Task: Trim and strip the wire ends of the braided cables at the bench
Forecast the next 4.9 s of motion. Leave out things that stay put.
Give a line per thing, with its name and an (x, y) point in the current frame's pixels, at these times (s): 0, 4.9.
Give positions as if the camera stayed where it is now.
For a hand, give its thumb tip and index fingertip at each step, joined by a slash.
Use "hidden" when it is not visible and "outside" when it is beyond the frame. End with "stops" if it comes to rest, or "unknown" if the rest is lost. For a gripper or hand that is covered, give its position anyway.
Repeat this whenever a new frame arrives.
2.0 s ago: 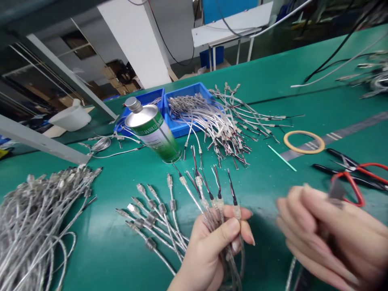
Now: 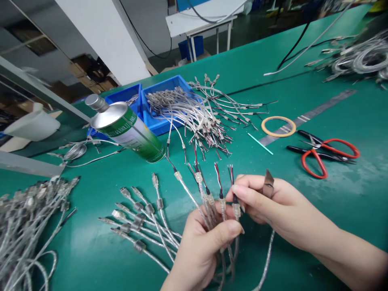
bunch of silver braided cables: (216, 230) (199, 214)
left hand: (239, 221)/(234, 215) (224, 204)/(217, 202)
right hand: (233, 188)/(232, 207) (240, 176)/(224, 173)

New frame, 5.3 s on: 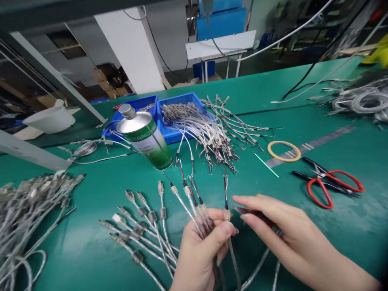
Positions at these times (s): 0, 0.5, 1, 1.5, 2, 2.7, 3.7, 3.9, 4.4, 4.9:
thin metal blade: (262, 218) (256, 230) (255, 230) (268, 214) (273, 223) (266, 230) (271, 224) (275, 222) (267, 225) (270, 224)
left hand: (233, 221)/(226, 220) (232, 221)/(225, 216) (233, 225)/(222, 221) (228, 218)/(228, 220) (227, 222)/(227, 218) (228, 222)/(234, 231) (234, 227)/(228, 225) (232, 226)/(229, 228) stops
right hand: (246, 217)/(232, 201) (247, 229)/(233, 222) (246, 228)/(231, 217) (252, 213)/(241, 202) (257, 219)/(240, 213) (259, 224)/(237, 221) (256, 228)/(238, 224) (257, 227)/(236, 221) (259, 228)/(238, 220) (256, 229)/(238, 225)

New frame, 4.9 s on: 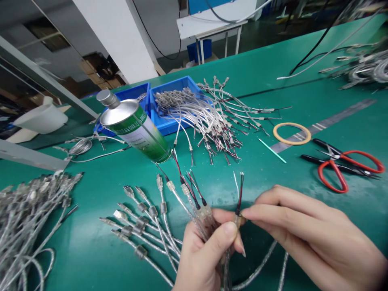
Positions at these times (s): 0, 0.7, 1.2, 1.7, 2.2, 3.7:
left hand: (233, 221)/(236, 226) (237, 223)/(234, 222) (234, 222)/(229, 219) (237, 223)/(234, 214) (238, 226)/(231, 221) (241, 229)/(227, 226)
right hand: (265, 224)/(244, 221) (268, 225)/(241, 217) (266, 223)/(243, 216) (263, 223)/(242, 218) (266, 225)/(245, 221) (253, 221)/(242, 216)

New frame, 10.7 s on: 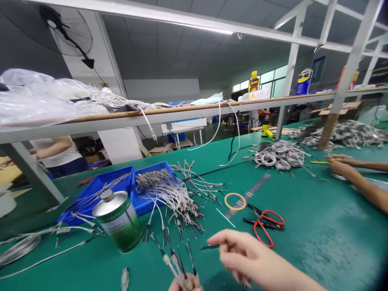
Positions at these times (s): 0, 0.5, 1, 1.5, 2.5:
bunch of silver braided cables: hidden (173, 285) outside outside outside
right hand: (221, 260)/(212, 250) (201, 258)/(202, 274) outside outside outside

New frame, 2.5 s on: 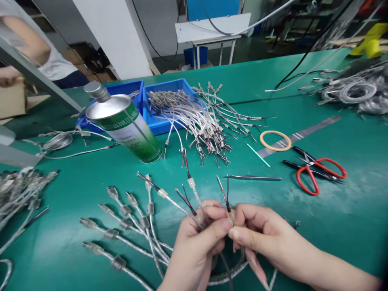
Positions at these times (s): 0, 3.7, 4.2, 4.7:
bunch of silver braided cables: (209, 233) hidden (201, 246) (196, 240)

